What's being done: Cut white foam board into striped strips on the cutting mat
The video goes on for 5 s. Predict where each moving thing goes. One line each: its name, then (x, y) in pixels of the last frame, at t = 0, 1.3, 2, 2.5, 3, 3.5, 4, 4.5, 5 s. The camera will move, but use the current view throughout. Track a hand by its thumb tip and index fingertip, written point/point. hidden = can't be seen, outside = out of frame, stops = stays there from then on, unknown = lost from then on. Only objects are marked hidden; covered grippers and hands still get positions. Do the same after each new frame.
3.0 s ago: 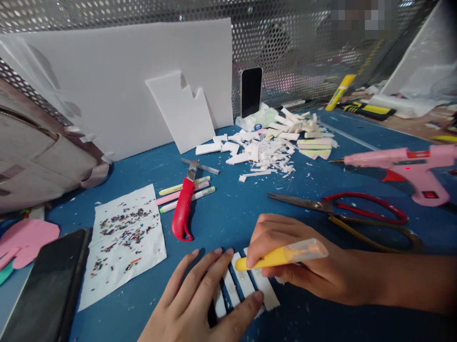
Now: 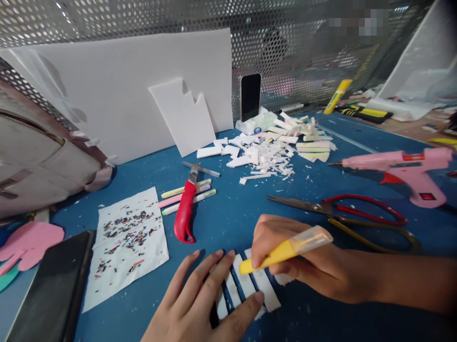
yellow marker pen: (285, 251) (279, 260) (279, 259) (279, 260) (282, 261) (282, 264) (281, 262) (280, 262) (279, 268)
left hand: (235, 314)/(262, 293) (238, 318)/(263, 293) (237, 319)/(262, 293) (237, 314)/(262, 291) (238, 319)/(261, 291) (236, 318)/(262, 293) (238, 318)/(263, 292) (236, 313)/(265, 292) (230, 302)/(270, 293)
right hand: (278, 276)/(257, 276) (271, 281)/(253, 282) (269, 279)/(253, 283) (272, 280)/(253, 283) (275, 286)/(255, 284) (275, 287)/(255, 284) (273, 282)/(254, 283) (273, 284)/(254, 285) (272, 288)/(258, 291)

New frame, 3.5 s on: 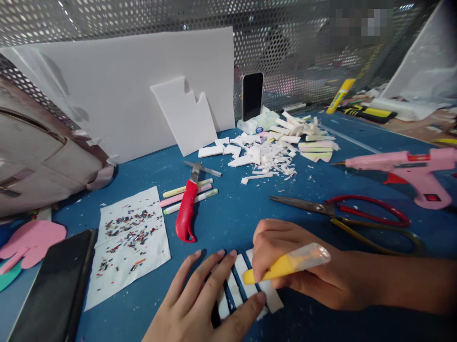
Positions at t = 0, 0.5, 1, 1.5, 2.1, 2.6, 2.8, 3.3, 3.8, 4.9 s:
yellow marker pen: (285, 265) (284, 263) (283, 263) (282, 269) (282, 275) (278, 264) (281, 266) (284, 266) (286, 246) (281, 230)
segmented white foam fish cutout: (247, 281) (247, 281) (247, 281) (247, 281) (247, 281) (247, 281) (247, 281) (247, 281) (247, 281) (252, 289)
left hand: (238, 318)/(264, 293) (239, 318)/(265, 292) (237, 313)/(267, 293) (232, 302)/(272, 293) (238, 339)/(259, 295) (236, 330)/(259, 294) (228, 310)/(261, 292) (225, 306)/(259, 293) (225, 306)/(259, 294) (228, 307)/(250, 278)
right hand: (278, 288)/(257, 284) (276, 283)/(256, 283) (276, 285)/(256, 285) (275, 289)/(260, 292) (276, 300)/(260, 297) (271, 293)/(257, 287) (271, 289)/(256, 284) (273, 288)/(257, 284) (280, 273)/(261, 271) (268, 248)/(259, 252)

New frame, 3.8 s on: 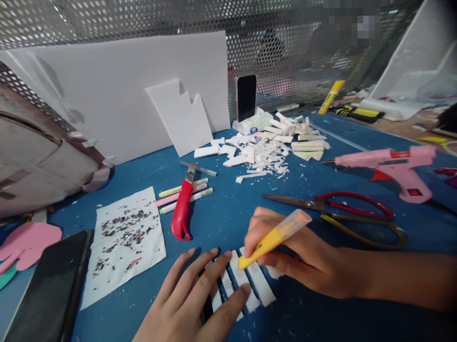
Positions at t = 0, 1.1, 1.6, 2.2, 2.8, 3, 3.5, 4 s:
yellow marker pen: (273, 238) (270, 224) stops
left hand: (219, 301)/(251, 287) (222, 301)/(243, 273) (226, 309)/(244, 274) (227, 311)/(243, 274) (232, 318)/(243, 275) (236, 330)/(243, 276) (236, 327)/(238, 270) (232, 323)/(240, 286)
right hand: (266, 263)/(251, 263) (258, 241)/(250, 246) (260, 233)/(251, 239) stops

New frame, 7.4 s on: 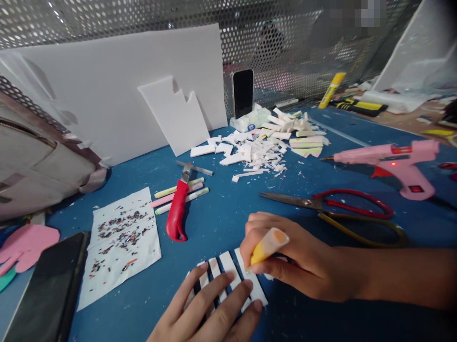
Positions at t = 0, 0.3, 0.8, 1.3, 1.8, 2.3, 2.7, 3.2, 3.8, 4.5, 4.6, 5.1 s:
yellow marker pen: (266, 247) (269, 247) (272, 251) (278, 252) (275, 258) (274, 248) (269, 249) (271, 254) (266, 248) (276, 244) (274, 240) (266, 246)
right hand: (262, 269)/(256, 273) (261, 269)/(258, 274) (264, 274)/(257, 278) (270, 275)/(256, 278) (258, 268)/(256, 275) (260, 266)/(257, 274) (256, 266)/(259, 271) (257, 272)/(257, 280) (259, 269)/(261, 271) (263, 266)/(259, 271) (260, 262)/(260, 270) (255, 266)/(256, 273)

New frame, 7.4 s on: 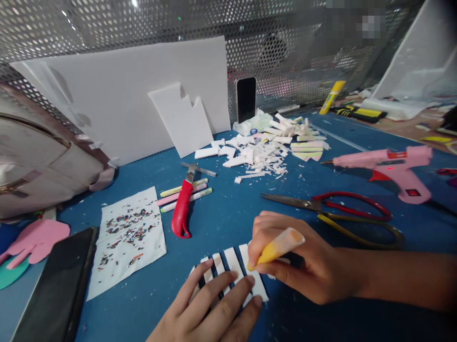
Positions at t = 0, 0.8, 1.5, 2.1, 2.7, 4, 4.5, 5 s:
yellow marker pen: (275, 249) (277, 236) (268, 246) (268, 247) (271, 248) (274, 212) (272, 209) (269, 222)
segmented white foam fish cutout: (236, 276) (236, 276) (236, 276) (236, 276) (236, 276) (237, 278) (236, 280) (219, 287)
left hand: (241, 329)/(262, 300) (242, 327)/(260, 301) (242, 338)/(261, 301) (236, 323)/(261, 300) (240, 333)/(262, 301) (218, 299)/(206, 236) (212, 302)/(211, 238) (217, 326)/(233, 279)
right hand: (261, 264)/(259, 272) (264, 257)/(263, 267) (261, 265)/(268, 276) (262, 267)/(270, 279) (262, 268)/(268, 280) (264, 217)/(262, 231) (263, 214)/(261, 228) (258, 236)/(257, 246)

